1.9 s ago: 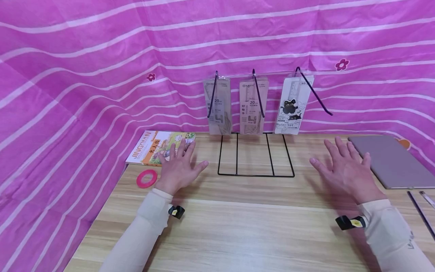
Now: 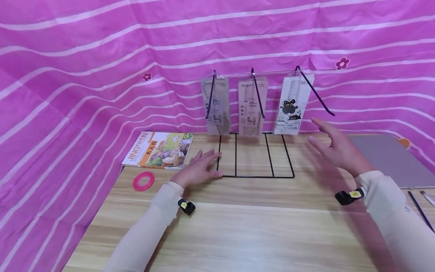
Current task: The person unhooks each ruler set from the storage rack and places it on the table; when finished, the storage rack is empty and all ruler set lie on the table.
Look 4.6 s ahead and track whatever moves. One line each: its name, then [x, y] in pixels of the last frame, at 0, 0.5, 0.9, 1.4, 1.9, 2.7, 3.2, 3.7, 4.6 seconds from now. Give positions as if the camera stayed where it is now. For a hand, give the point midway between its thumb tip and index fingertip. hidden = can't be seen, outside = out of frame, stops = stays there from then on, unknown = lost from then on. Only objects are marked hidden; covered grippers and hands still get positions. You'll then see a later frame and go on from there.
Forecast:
white ruler set with black cats: [293, 107] [293, 107] [291, 106] [294, 112] [302, 118] [315, 137] [321, 145] [334, 163] [353, 166]
right hand: [309, 128] [298, 115] [295, 115] [301, 114] [312, 116] [329, 134] [335, 143] [351, 163] [366, 159]

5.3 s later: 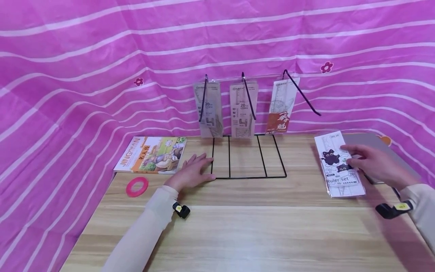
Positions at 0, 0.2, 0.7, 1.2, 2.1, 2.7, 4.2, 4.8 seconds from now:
white ruler set with black cats: [338, 164] [337, 165] [335, 163] [334, 162] [326, 169] stops
red and white ruler set: [283, 107] [283, 107] [283, 107] [283, 107] [283, 107] [280, 108] [295, 132] [315, 149]
right hand: [343, 155] [340, 155] [338, 155] [338, 154] [296, 130] [286, 118] [312, 130] [331, 150]

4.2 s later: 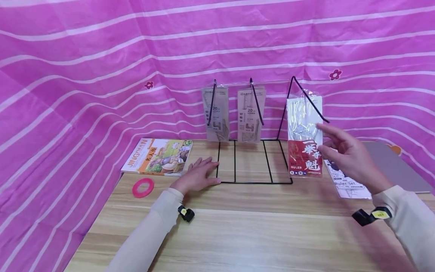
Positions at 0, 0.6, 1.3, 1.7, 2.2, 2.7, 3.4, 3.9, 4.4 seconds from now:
red and white ruler set: [304, 137] [324, 154] [342, 173] [345, 169] [321, 167] [309, 168] [306, 170] [294, 173] [294, 173]
right hand: [319, 136] [339, 156] [362, 175] [361, 166] [331, 160] [317, 162] [317, 168] [300, 152] [269, 137]

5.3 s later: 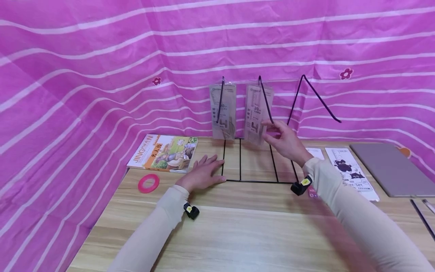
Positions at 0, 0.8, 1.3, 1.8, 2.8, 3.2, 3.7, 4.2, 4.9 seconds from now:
pink 20 cm ruler set: [258, 116] [267, 133] [275, 150] [284, 164] [321, 209] [319, 229] [311, 229] [302, 228] [303, 227]
right hand: [261, 129] [274, 131] [284, 148] [296, 164] [330, 201] [325, 217] [313, 218] [304, 219] [306, 221]

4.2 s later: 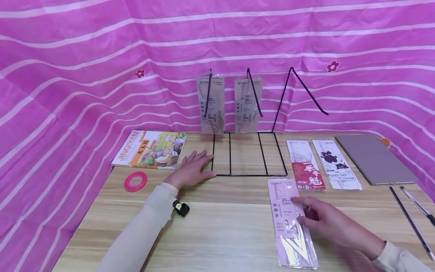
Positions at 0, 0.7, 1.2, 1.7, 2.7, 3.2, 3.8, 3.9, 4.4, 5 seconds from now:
grey-blue 20 cm ruler set: [247, 105] [247, 105] [247, 105] [247, 105] [247, 105] [245, 108] [254, 121] [254, 123] [263, 133] [271, 145]
right hand: [293, 211] [294, 214] [298, 188] [288, 157] [257, 121] [256, 116] [265, 117] [266, 119] [273, 127] [284, 140]

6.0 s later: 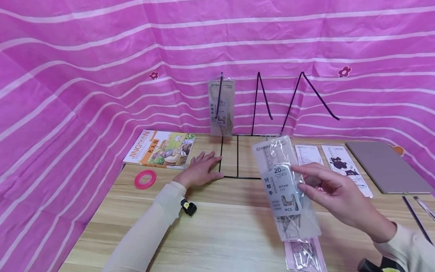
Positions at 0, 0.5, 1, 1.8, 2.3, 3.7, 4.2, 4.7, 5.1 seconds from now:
grey-blue 20 cm ruler set: [287, 189] [273, 205] [267, 217] [261, 223] stops
right hand: [297, 182] [280, 196] [270, 206] [264, 215] [268, 208] [287, 169] stops

